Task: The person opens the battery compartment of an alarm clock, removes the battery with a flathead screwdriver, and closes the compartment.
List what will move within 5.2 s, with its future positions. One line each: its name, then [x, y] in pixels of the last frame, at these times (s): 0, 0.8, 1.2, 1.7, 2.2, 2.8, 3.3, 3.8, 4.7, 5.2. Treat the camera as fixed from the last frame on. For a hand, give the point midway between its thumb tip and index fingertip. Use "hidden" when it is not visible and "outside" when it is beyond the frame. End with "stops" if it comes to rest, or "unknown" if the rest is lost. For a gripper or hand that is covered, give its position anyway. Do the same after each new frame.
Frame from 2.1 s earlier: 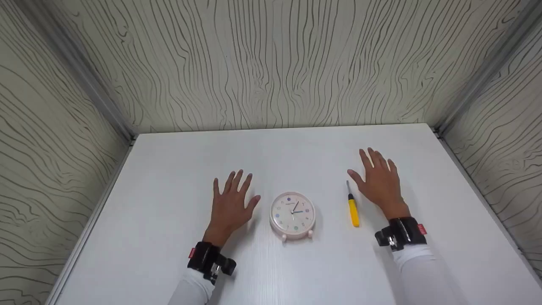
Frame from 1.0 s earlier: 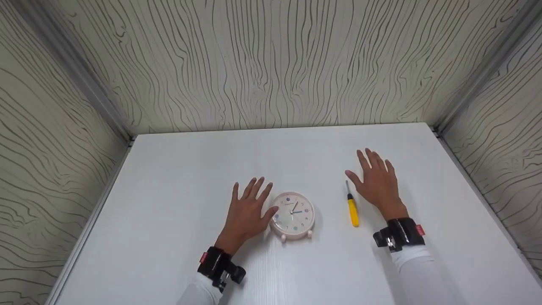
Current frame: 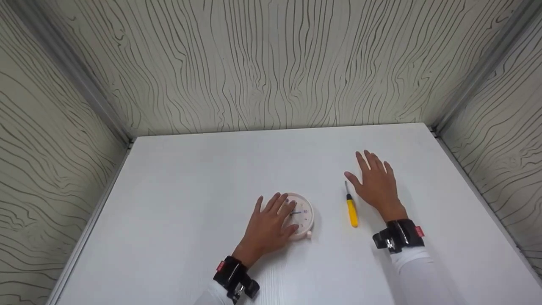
pink round alarm clock: [291, 215] [291, 215] [291, 215] [291, 215] [291, 215] [291, 215] [291, 215] [292, 214] [294, 206] [297, 204]
left hand: [302, 220] [309, 227] [309, 226] [310, 226] [311, 225] [312, 225] [313, 224] [313, 222] [310, 211] [308, 206]

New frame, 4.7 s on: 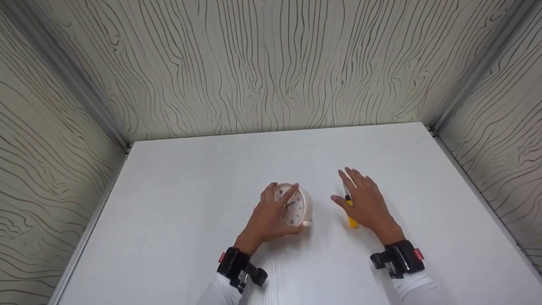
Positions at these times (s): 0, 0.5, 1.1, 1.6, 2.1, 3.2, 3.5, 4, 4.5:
pink round alarm clock: [292, 208] [295, 206] [298, 204] [299, 203] [301, 202] [303, 193] [306, 191] [309, 188] [310, 186]
left hand: [308, 212] [306, 208] [307, 206] [308, 206] [308, 205] [310, 195] [312, 194] stops
right hand: [342, 191] [336, 199] [324, 213] [318, 215] [315, 214] [312, 206] [312, 206] [314, 201] [316, 198]

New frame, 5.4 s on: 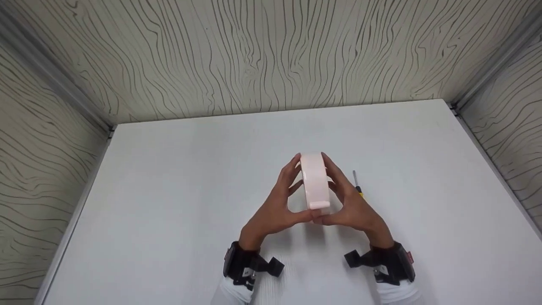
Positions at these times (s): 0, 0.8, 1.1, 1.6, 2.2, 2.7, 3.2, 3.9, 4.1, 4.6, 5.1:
pink round alarm clock: [314, 181] [311, 183] [311, 182] [314, 183] [312, 182] [310, 183] [309, 184] [306, 186] [306, 187] [305, 189] [304, 193]
small pink battery cover: hidden hidden hidden [321, 197] [315, 195] [312, 197] [310, 199] [308, 199] [306, 200] [305, 203] [305, 205]
left hand: [316, 190] [312, 191] [310, 190] [308, 191] [305, 192] [303, 192] [302, 193] [299, 195] [298, 196] [299, 199] [301, 201]
right hand: [326, 194] [325, 194] [324, 194] [325, 193] [323, 194] [321, 195] [319, 194] [317, 195] [315, 196] [316, 198] [314, 201]

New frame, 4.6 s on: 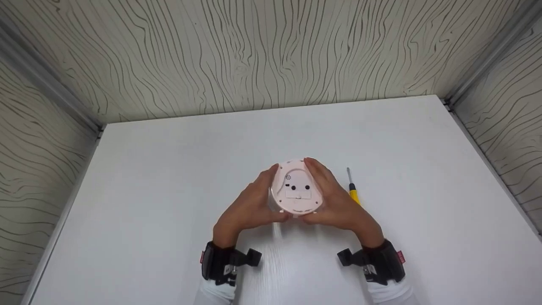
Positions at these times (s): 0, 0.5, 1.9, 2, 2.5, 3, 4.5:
pink round alarm clock: [297, 187] [297, 191] [296, 198] stops
right hand: [308, 196] [307, 199] [304, 207] [304, 207] [302, 209] [302, 208] [299, 215]

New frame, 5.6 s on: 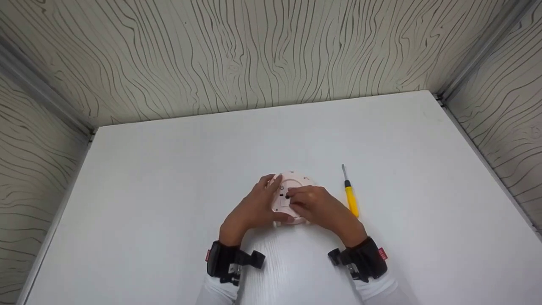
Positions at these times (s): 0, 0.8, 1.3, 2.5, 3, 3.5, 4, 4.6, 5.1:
small pink battery cover: [291, 204] [291, 204] [290, 201] [291, 198] [311, 183] [343, 180] [367, 179] [377, 184] [380, 188]
right hand: [296, 213] [296, 213] [295, 209] [298, 206] [320, 195] [352, 188] [375, 185] [386, 193] [386, 195]

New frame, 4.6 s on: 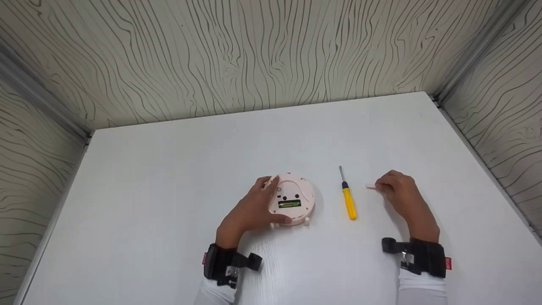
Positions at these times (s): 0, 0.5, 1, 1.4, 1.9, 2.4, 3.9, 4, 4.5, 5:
yellow-handled screwdriver: [347, 193] [347, 193] [347, 193] [347, 193] [347, 193] [347, 193] [346, 176] [346, 175] [340, 174] [335, 171]
right hand: [383, 194] [384, 196] [381, 195] [364, 198] [355, 207] [353, 211] [355, 185] [352, 184] [347, 182] [341, 178]

